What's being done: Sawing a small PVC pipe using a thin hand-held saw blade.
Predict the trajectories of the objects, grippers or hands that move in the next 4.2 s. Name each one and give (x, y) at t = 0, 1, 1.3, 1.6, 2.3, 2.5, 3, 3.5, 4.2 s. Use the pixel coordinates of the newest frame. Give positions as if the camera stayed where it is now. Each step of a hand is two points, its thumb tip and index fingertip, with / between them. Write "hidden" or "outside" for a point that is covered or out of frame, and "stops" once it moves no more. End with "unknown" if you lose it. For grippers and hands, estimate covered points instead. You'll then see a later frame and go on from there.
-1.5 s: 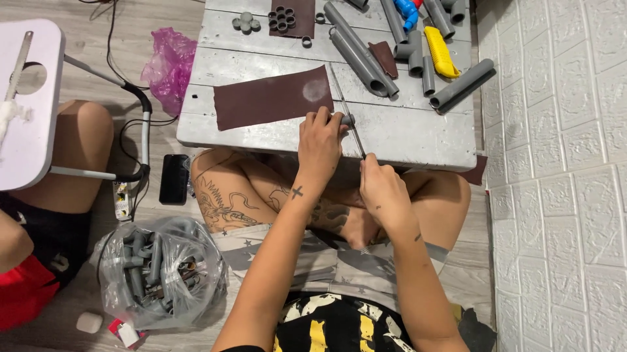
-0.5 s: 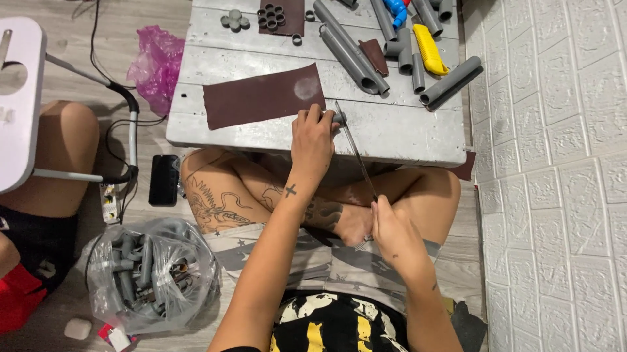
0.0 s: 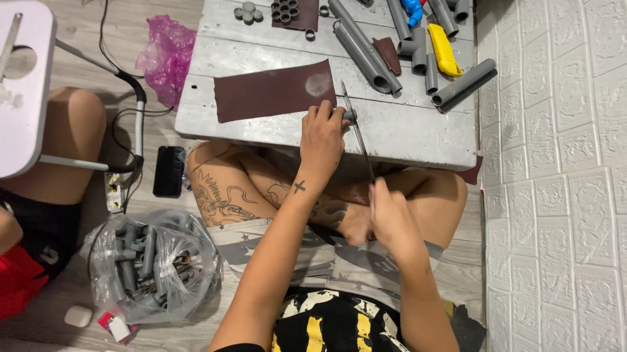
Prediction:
thin metal saw blade: (359, 134) (356, 115) (364, 150) (355, 114) (355, 114) (365, 150) (358, 130) (358, 121) (360, 121)
right hand: (371, 190)/(376, 200) (368, 163)/(372, 175) (379, 205)/(382, 217) (367, 164)/(372, 172) (367, 162)/(369, 175) (380, 201)/(383, 214) (372, 183)/(377, 193) (371, 170)/(375, 185) (371, 178)/(371, 184)

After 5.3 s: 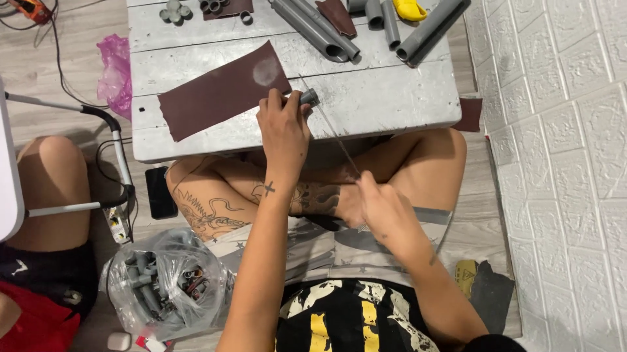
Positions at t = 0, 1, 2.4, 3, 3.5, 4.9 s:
thin metal saw blade: (329, 128) (314, 95) (302, 49) (282, 33) (280, 53) (338, 138)
short gray PVC pipe: (306, 98) (307, 98) (289, 36) (278, 28) (268, 26) (306, 99)
left hand: (309, 103)/(302, 97) (310, 102)/(302, 97) (286, 50)/(274, 42) (256, 37)/(259, 39) (245, 34)/(248, 36) (304, 104)/(301, 95)
right hand: (363, 191)/(367, 187) (347, 148)/(354, 159) (321, 85)/(327, 102) (306, 75)/(313, 95) (313, 103)/(321, 124) (365, 194)/(375, 204)

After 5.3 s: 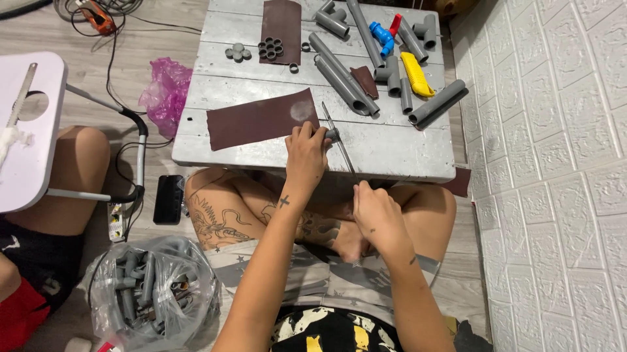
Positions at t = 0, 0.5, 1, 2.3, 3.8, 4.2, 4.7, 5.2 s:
thin metal saw blade: (341, 147) (350, 167) (334, 130) (345, 158) (348, 163) (334, 129) (332, 125) (339, 138)
right hand: (357, 186)/(363, 204) (368, 210)/(372, 229) (349, 165)/(354, 182) (362, 200)/(366, 219) (364, 207)/(369, 223) (346, 170)/(353, 184) (346, 163)/(350, 179) (351, 178)/(359, 194)

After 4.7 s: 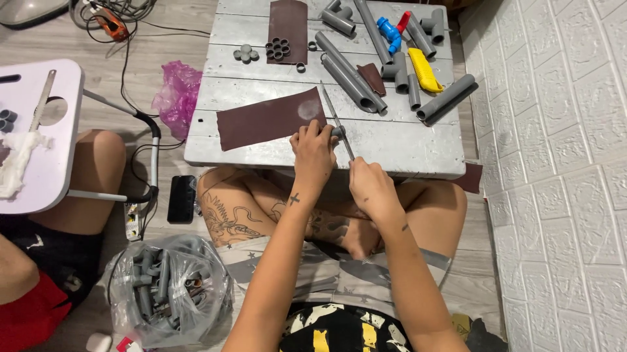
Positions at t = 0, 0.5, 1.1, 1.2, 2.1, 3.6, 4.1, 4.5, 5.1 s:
thin metal saw blade: (339, 124) (347, 137) (348, 145) (343, 133) (349, 149) (344, 135) (345, 135) (355, 161) (352, 156)
right hand: (353, 161)/(358, 177) (358, 176)/(367, 192) (362, 183)/(370, 203) (355, 171)/(363, 190) (362, 193)/(371, 208) (358, 172)/(364, 189) (358, 174)/(367, 189) (373, 204)/(382, 225) (368, 196)/(379, 212)

